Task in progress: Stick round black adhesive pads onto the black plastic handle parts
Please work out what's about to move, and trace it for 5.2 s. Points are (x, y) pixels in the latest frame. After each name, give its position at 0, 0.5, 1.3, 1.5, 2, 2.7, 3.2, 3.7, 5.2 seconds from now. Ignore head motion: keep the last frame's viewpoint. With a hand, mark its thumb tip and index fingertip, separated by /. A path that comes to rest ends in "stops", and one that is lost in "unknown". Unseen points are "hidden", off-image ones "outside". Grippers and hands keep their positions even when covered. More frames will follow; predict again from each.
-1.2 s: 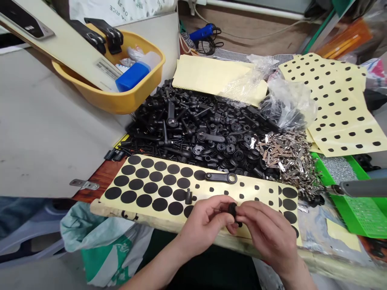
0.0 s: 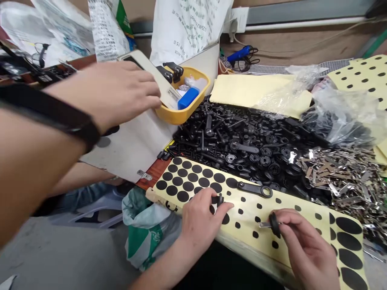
round black plastic cap with metal blade: (275, 225) (270, 205) (268, 206) (264, 205) (263, 210) (260, 211) (260, 209) (263, 210) (272, 208)
short black plastic cylinder: (220, 201) (240, 202) (250, 207) (249, 206) (251, 207) (252, 207) (251, 206) hidden hidden
left hand: (227, 204)/(218, 203) (246, 207)/(239, 202) (256, 212)/(257, 205) (255, 211)/(259, 205) (253, 210)/(260, 202) (255, 207)/(254, 206) (257, 206)/(256, 206) (259, 206)/(258, 210) (269, 202)/(264, 207)
right hand: (280, 225)/(277, 223) (276, 203)/(274, 205) (276, 203)/(271, 209) (272, 205)/(267, 208) (258, 218)/(259, 198) (259, 219)/(255, 198) (263, 214)/(257, 199) (265, 215)/(259, 203) (268, 214)/(269, 201)

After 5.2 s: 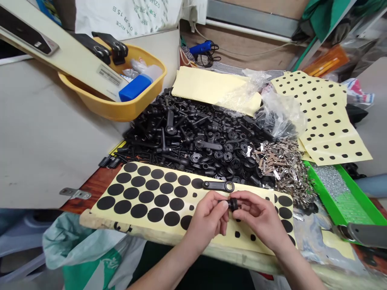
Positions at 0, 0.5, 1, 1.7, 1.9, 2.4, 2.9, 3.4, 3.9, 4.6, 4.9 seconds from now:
round black plastic cap with metal blade: (234, 204) (234, 204) (234, 204) (232, 204) (231, 205) (229, 205) (231, 206) (224, 208) (226, 206) stops
left hand: (231, 200)/(227, 204) (230, 199)/(226, 204) (228, 200)/(227, 203) (228, 201)/(227, 202) (227, 201)/(226, 202) (226, 202)/(224, 204) (227, 202)/(225, 205) (219, 193)/(221, 205) (221, 196)/(224, 206) (225, 195)/(227, 208) (225, 197)/(220, 202)
right hand: (231, 210)/(231, 197) (235, 207)/(232, 197) (234, 209)/(232, 196) (231, 209)/(229, 197) (230, 210)/(228, 200) (226, 210)/(226, 198) (224, 209)/(226, 201) (237, 215)/(228, 207) (235, 207)/(228, 213) (230, 214)/(227, 196) (224, 207)/(226, 195)

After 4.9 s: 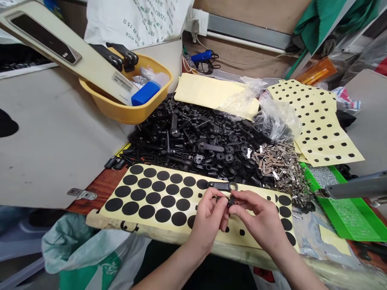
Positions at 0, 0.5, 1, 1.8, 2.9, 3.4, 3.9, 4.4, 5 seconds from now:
round black plastic cap with metal blade: (232, 202) (235, 204) (234, 208) (239, 207) (236, 210) (239, 210) (235, 208) stops
left hand: (229, 194)/(224, 200) (231, 193)/(226, 205) (232, 195)/(226, 208) (233, 204)/(231, 208) (235, 200)/(230, 208) (233, 203)/(232, 221) (229, 198)/(228, 214) (229, 198)/(230, 213) (230, 201)/(228, 218)
right hand: (228, 205)/(229, 194) (234, 212)/(233, 192) (235, 213)/(230, 198) (246, 212)/(239, 187) (237, 213)/(234, 201) (240, 214)/(236, 202) (235, 215)/(231, 201) (235, 215)/(231, 200) (230, 216)/(232, 203)

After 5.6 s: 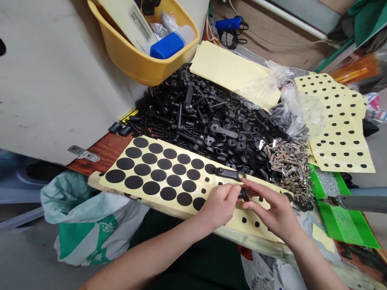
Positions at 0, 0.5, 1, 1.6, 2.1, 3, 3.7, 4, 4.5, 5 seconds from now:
left hand: (241, 186)/(239, 202) (238, 189)/(235, 204) (237, 181)/(236, 198) (241, 182)/(236, 198) (238, 185)/(236, 201) (237, 176)/(237, 186) (231, 179)/(228, 192) (231, 177)/(231, 189) (232, 180)/(232, 192) (234, 176)/(236, 188)
right hand: (243, 203)/(240, 185) (238, 198)/(237, 191) (238, 198)/(238, 183) (246, 196)/(242, 188) (236, 201)/(238, 187) (247, 199)/(247, 187) (237, 201)/(234, 198) (241, 202)/(241, 188) (237, 204)/(234, 198) (244, 200)/(242, 184)

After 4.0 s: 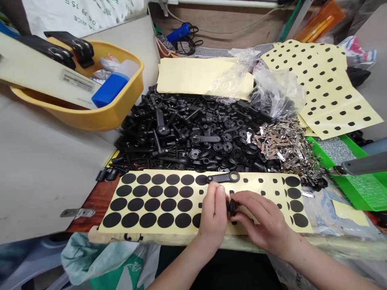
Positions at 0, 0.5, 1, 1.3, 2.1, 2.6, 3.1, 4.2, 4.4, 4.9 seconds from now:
round black plastic cap with metal blade: (233, 208) (234, 209) (234, 204) (236, 205) (236, 194) (236, 201) (240, 199) (243, 204) (242, 204) (239, 203)
left hand: (221, 187)/(224, 201) (222, 191)/(225, 204) (224, 185)/(230, 198) (221, 186)/(230, 190) (236, 191)/(229, 192) (236, 203)/(226, 202) (242, 200)/(231, 202) (241, 209)/(237, 209) (241, 205)/(236, 207) (237, 206)/(234, 208)
right hand: (238, 211)/(229, 199) (234, 216)/(229, 210) (239, 209)/(228, 196) (237, 211)/(227, 200) (235, 200)/(232, 186) (232, 207)/(229, 195) (242, 203)/(235, 193) (242, 211)/(238, 198) (242, 211)/(237, 200) (233, 214)/(234, 203)

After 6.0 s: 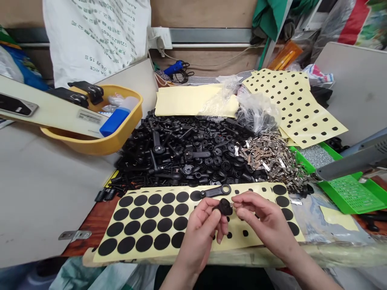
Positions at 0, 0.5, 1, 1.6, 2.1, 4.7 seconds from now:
left hand: (223, 207)/(220, 207) (230, 223)/(227, 204) (230, 218)/(227, 203) (223, 209)/(222, 210) (230, 215)/(226, 216) unknown
right hand: (237, 207)/(233, 202) (232, 211)/(230, 211) (231, 210)/(228, 210) (230, 216)/(231, 208) (230, 218)/(225, 204) unknown

